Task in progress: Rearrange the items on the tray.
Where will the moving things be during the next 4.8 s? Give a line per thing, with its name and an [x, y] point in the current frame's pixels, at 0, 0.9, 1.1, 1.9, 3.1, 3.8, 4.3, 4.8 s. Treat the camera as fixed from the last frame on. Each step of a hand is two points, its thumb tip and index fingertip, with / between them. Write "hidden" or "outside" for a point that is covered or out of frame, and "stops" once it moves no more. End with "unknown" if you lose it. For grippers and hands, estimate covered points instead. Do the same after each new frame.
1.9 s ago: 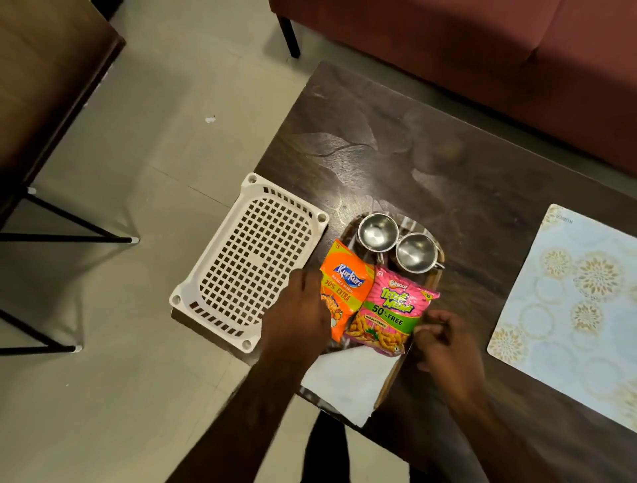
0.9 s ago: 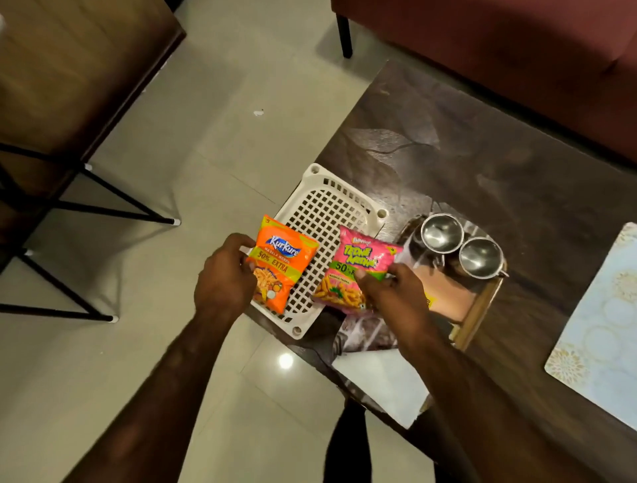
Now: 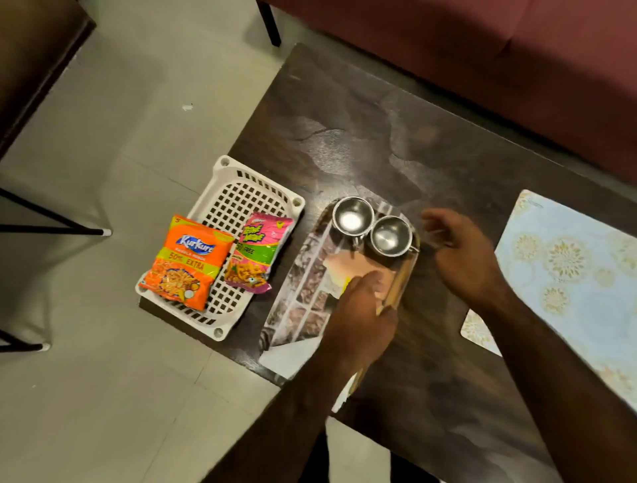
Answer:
folded white paper napkin: [297, 361] [297, 361] [297, 361] [297, 361] [328, 369] [313, 341] [311, 353] [310, 356]
left hand: [389, 306]/[383, 274] [393, 291]/[395, 243] [392, 287]/[388, 243] [357, 253]/[339, 210] [310, 353]/[306, 336] [294, 334]/[293, 321] [292, 351]/[283, 340] [267, 325]/[257, 334]
right hand: [432, 251]/[416, 218] [413, 290]/[416, 255] [420, 280]/[425, 251] [383, 221]/[353, 199] [342, 351]/[333, 327] [349, 340]/[345, 334] [341, 351]/[342, 343] [333, 337]/[338, 323]

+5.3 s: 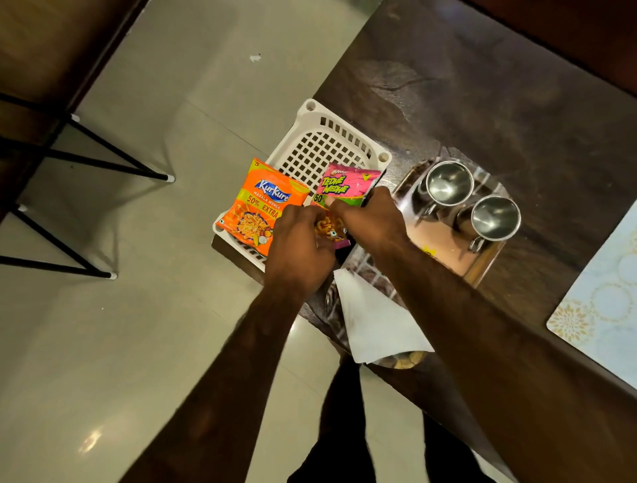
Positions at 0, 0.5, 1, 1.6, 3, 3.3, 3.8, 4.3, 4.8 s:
orange Kurkure snack packet: [263, 207] [263, 207] [263, 207] [263, 207] [263, 207] [267, 206] [317, 205] [425, 230] [442, 242]
pink Tedhe Medhe snack packet: [340, 202] [373, 233] [404, 272] [404, 265] [392, 241] stops
left hand: [321, 240]/[323, 214] [353, 236]/[342, 195] [396, 264]/[377, 244] [388, 261]/[368, 251] [342, 228]/[339, 206] [254, 209]/[226, 190] [297, 218]/[283, 214] [364, 258]/[366, 249] [381, 253]/[372, 234]
right hand: [328, 197]/[350, 196] [373, 254]/[378, 229] [475, 268]/[463, 237] [411, 264]/[414, 266] [428, 256]/[438, 254] [401, 279]/[401, 267] [356, 239]/[366, 219] [426, 219]/[423, 206] [448, 236]/[440, 220]

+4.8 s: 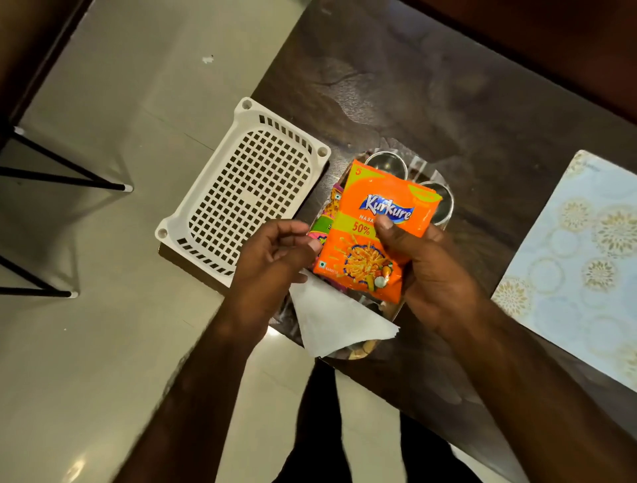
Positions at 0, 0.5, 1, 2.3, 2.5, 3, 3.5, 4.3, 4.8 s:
orange Kurkure snack packet: [376, 231] [398, 344] [400, 300] [397, 275] stops
white plastic basket: [245, 195] [245, 195] [245, 195] [245, 195] [245, 195] [239, 196] [233, 204] [233, 212] [233, 212]
left hand: [315, 247]/[308, 229] [387, 304]/[384, 272] [379, 305]/[360, 313] [285, 288]/[287, 286] [260, 291]/[262, 290] [198, 251]/[198, 274] [184, 267]/[199, 265] [248, 323]/[254, 325] [297, 320]/[300, 320]
right hand: [377, 225]/[372, 209] [393, 325]/[380, 304] [434, 276]/[433, 262] [421, 272]/[427, 267] [449, 265]/[462, 250] [302, 143]/[297, 117] [279, 161]/[274, 140] [388, 121]/[391, 123] [413, 139]/[406, 164]

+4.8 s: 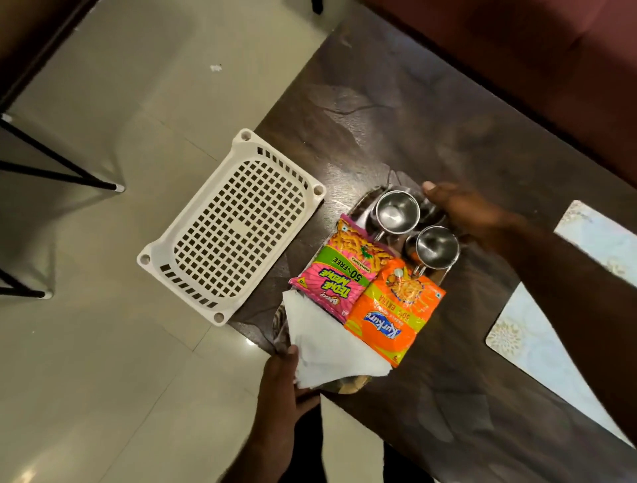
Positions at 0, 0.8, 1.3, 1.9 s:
orange Kurkure snack packet: [394, 311] [478, 355] [595, 372] [611, 366]
pink Tedhe Medhe snack packet: [341, 267] [507, 280] outside outside
steel cup: [437, 248] [567, 364] outside outside
steel cup: [397, 212] [593, 305] outside outside
folded white paper napkin: [324, 347] [446, 309] [602, 313] [631, 312]
printed serving tray: [365, 287] [484, 313] [619, 340] [635, 338]
left hand: [296, 349]/[297, 347] [421, 266]/[426, 270] [593, 270]/[571, 272] [613, 273]/[607, 276]
right hand: [425, 178]/[417, 201] [627, 345]/[621, 335] outside outside

